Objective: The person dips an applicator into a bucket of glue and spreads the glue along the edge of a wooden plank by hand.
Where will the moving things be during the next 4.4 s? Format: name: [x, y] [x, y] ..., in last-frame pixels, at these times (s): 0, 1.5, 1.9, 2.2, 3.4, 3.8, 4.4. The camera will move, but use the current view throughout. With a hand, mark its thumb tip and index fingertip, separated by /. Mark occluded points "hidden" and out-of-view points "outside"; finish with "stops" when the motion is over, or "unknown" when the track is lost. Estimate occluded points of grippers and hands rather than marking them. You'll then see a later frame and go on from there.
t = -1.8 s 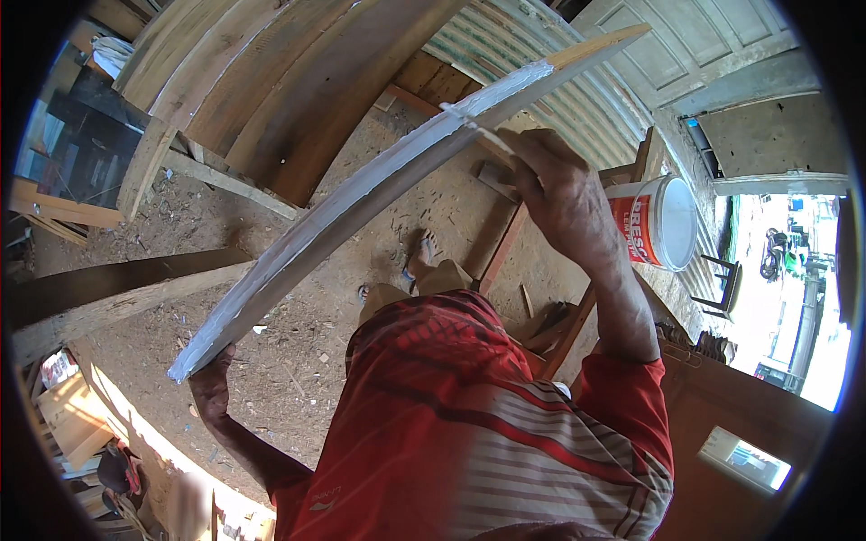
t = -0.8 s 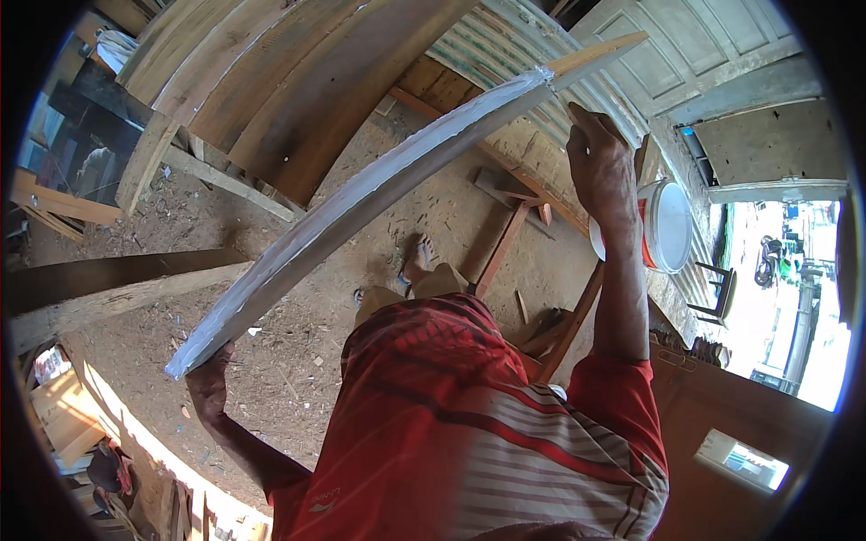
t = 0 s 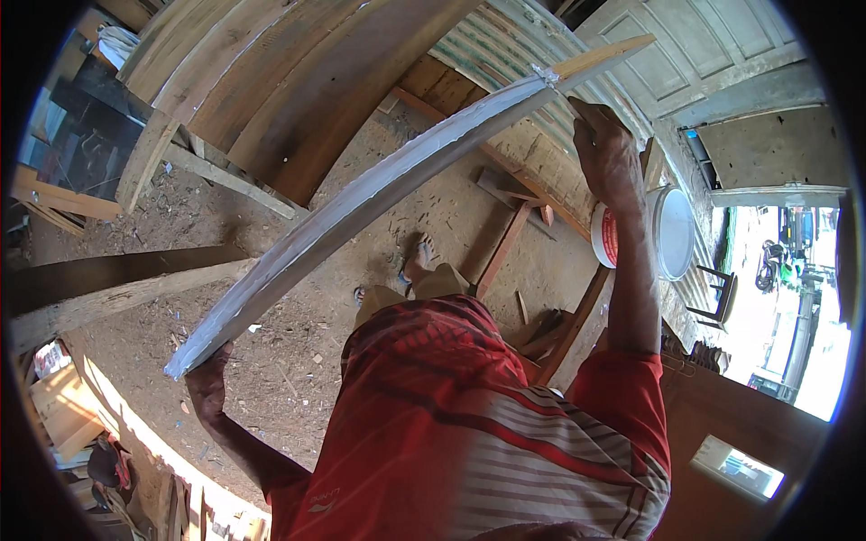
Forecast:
thin glue applicator stick: [560, 93] [478, 141] [534, 78] [536, 70] [549, 107] [541, 61] [549, 100]
left hand: [223, 344]/[206, 329] [225, 347]/[206, 331] [228, 352]/[208, 333] [231, 352]/[213, 334] [220, 364]/[203, 333] [218, 351]/[206, 335] [218, 349]/[201, 331]
right hand: [583, 124]/[575, 102] [517, 181]/[509, 149] [580, 95]/[565, 78] [551, 58]/[563, 56] [600, 129]/[577, 104] [582, 90]/[562, 66] [584, 140]/[573, 111]

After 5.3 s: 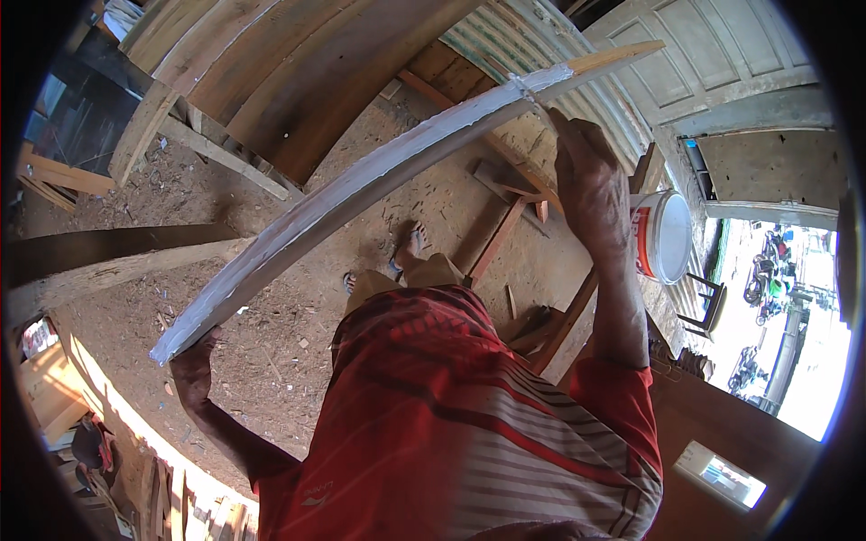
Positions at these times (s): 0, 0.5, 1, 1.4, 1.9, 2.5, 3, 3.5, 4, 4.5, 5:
long wooden plank: [376, 174] [372, 179] [369, 184] [373, 180] [370, 181] [363, 186] [356, 185] [350, 184] [351, 186] [361, 183] [375, 180]
thin glue applicator stick: [533, 103] [535, 104] [457, 143] [523, 101] [558, 91] [460, 131] [470, 128] [477, 127] [351, 234] [560, 82] [575, 78]
left hand: [210, 332]/[193, 315] [212, 333]/[194, 315] [212, 335]/[195, 316] [214, 339]/[195, 319] [214, 336]/[196, 317] [217, 333]/[198, 311] [222, 328]/[202, 305] [222, 326]/[204, 303] [223, 327]/[205, 303] [219, 336]/[200, 315] [214, 354]/[196, 328]
right hand: [562, 145]/[553, 113] [560, 153]/[552, 117] [516, 197]/[485, 151] [561, 154]/[542, 112] [582, 133]/[574, 101] [492, 192]/[488, 148] [506, 181]/[496, 146] [508, 182]/[501, 146] [415, 268]/[383, 230] [591, 119]/[582, 94] [594, 111]/[588, 87]

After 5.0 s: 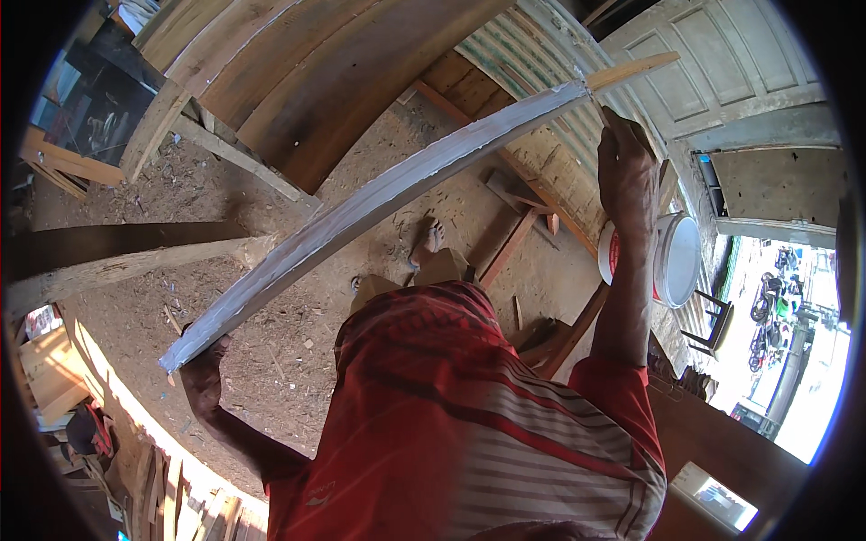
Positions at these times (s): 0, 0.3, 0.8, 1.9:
long wooden plank: [387, 191] [387, 191] [360, 213] [375, 158]
thin glue applicator stick: [593, 99] [555, 114] [586, 114] [679, 257]
left hand: [218, 354]/[202, 327] [219, 337]/[206, 323] [220, 344]/[205, 326] [182, 345]/[182, 308]
right hand: [610, 133]/[605, 108] [577, 157]/[573, 127] [604, 148]/[598, 123] [689, 268]/[688, 264]

